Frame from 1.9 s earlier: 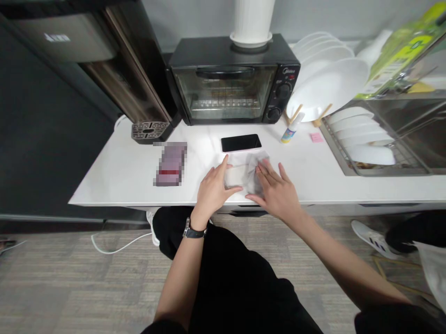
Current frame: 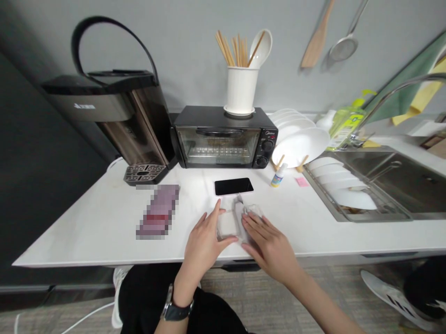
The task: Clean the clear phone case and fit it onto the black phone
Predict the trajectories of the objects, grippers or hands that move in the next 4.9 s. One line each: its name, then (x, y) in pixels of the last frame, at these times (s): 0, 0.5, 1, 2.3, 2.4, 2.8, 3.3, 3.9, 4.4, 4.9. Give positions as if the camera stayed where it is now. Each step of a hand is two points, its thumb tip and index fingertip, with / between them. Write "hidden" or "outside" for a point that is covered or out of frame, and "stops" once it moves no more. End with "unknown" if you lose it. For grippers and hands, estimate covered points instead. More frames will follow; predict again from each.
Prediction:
gray cleaning cloth: (241, 218) (223, 224) (222, 221) (226, 221) (221, 224) (219, 227) (224, 225) (245, 212) (224, 221) (226, 222)
clear phone case: (235, 223) (244, 219) (245, 218) (244, 214) (243, 216) (243, 217) (245, 215) (233, 225) (242, 218) (244, 218)
right hand: (240, 247)/(236, 223) (217, 260)/(223, 224) (219, 263)/(225, 227) (218, 252)/(229, 215) (212, 260)/(222, 219) (213, 269)/(223, 224) (220, 258)/(224, 221) (233, 241)/(242, 212) (221, 259)/(229, 220) (214, 257)/(222, 222)

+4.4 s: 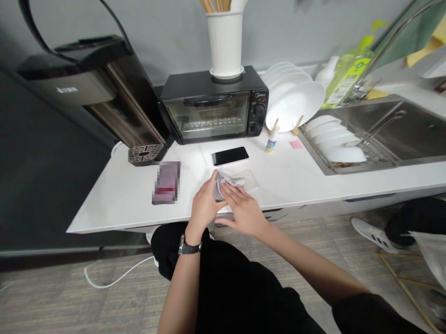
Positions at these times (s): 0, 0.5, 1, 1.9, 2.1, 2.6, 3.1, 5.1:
gray cleaning cloth: (223, 186) (225, 187) (228, 186) (230, 182) (249, 181) (243, 179) (248, 179) hidden
clear phone case: (240, 183) (241, 183) (242, 183) (244, 182) (233, 188) (232, 189) (230, 189) (239, 178)
left hand: (230, 199)/(218, 170) (227, 198)/(218, 171) (225, 198)/(216, 170) (230, 200)/(218, 170) (233, 201)/(218, 170) (232, 201)/(217, 168) (233, 201)/(218, 168) (223, 157)/(223, 157)
right hand: (223, 214)/(228, 185) (217, 213)/(222, 188) (221, 209)/(221, 191) (224, 210)/(225, 187) (239, 204)/(243, 181) (234, 206)/(237, 180) (241, 202)/(244, 179) unknown

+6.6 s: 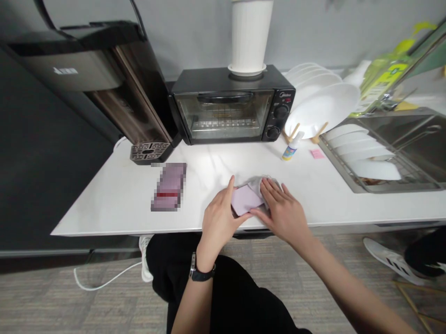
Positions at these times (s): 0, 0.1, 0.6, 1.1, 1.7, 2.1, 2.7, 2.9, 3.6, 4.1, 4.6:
gray cleaning cloth: (259, 187) (236, 206) (237, 201) (258, 187) (235, 207) (235, 212) (242, 197) (239, 204) (235, 212) (233, 213) (229, 209)
left hand: (245, 211)/(233, 176) (239, 209)/(234, 176) (236, 209)/(232, 176) (244, 213)/(231, 177) (237, 208)/(231, 177) (241, 209)/(231, 176) (244, 213)/(231, 177) (241, 211)/(231, 176) (238, 210)/(229, 176) stops
right hand: (245, 214)/(249, 188) (237, 229)/(238, 198) (234, 232)/(230, 204) (244, 215)/(246, 189) (233, 233)/(232, 201) (252, 218)/(234, 207) (243, 222)/(240, 199) (241, 225)/(240, 198) (235, 247)/(241, 201) (227, 243)/(231, 201) (218, 244)/(228, 206)

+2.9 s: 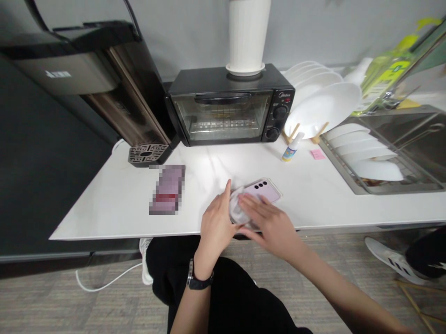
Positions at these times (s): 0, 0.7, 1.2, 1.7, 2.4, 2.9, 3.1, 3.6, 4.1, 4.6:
gray cleaning cloth: (238, 208) (235, 215) (233, 217) (229, 212) (256, 185) (258, 185) (244, 202) (244, 197) (244, 199) (234, 202)
right hand: (241, 229)/(240, 202) (234, 252)/(241, 205) (226, 247)/(231, 205) (218, 249)/(227, 210) (244, 216)/(250, 190) (247, 213)/(257, 183) (237, 241)/(248, 201) (235, 234)/(252, 192) (232, 235)/(244, 195) (226, 238)/(235, 197)

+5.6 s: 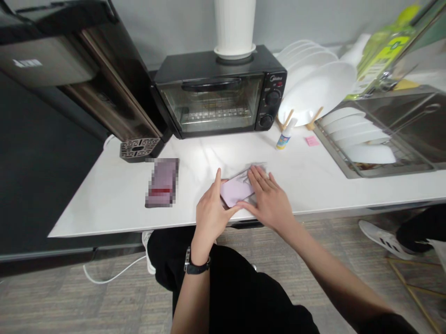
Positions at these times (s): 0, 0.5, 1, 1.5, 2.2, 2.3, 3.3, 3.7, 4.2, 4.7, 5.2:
gray cleaning cloth: (256, 176) (254, 176) (238, 180) (235, 185) (257, 188) (266, 183) (247, 184) (252, 183) (237, 192) (224, 199) (221, 199)
phone with black screen and lilac back: (242, 186) (240, 187) (246, 184) (246, 185) (241, 183) (242, 183) (249, 188) (245, 189) (249, 187) stops
left hand: (239, 202)/(220, 168) (238, 201)/(221, 168) (240, 202)/(224, 170) (239, 202)/(224, 170) (241, 200)/(224, 181) (241, 201)/(226, 183) (232, 200)/(234, 197) (236, 199)/(234, 197) (234, 199)/(231, 199) (232, 199)/(230, 205) (230, 199)/(229, 205)
right hand: (236, 205)/(246, 173) (231, 207)/(242, 175) (227, 213)/(236, 178) (228, 216)/(235, 181) (262, 204)/(248, 185) (277, 198)/(261, 179) (261, 198)/(237, 185) (257, 193)/(244, 174) (247, 200)/(236, 179) (241, 203)/(229, 185) (237, 206)/(225, 188)

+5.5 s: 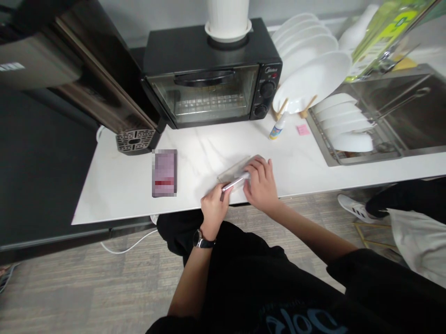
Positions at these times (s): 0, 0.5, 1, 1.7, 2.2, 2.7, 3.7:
gray cleaning cloth: (246, 175) (241, 177) (231, 184) (247, 173) (249, 172) (236, 180) (221, 190)
right hand: (246, 183)/(240, 170) (246, 189)/(240, 166) (240, 192)/(231, 170) (249, 184)/(239, 163) (250, 183)/(245, 160) (243, 191)/(234, 167) (236, 197)/(223, 176)

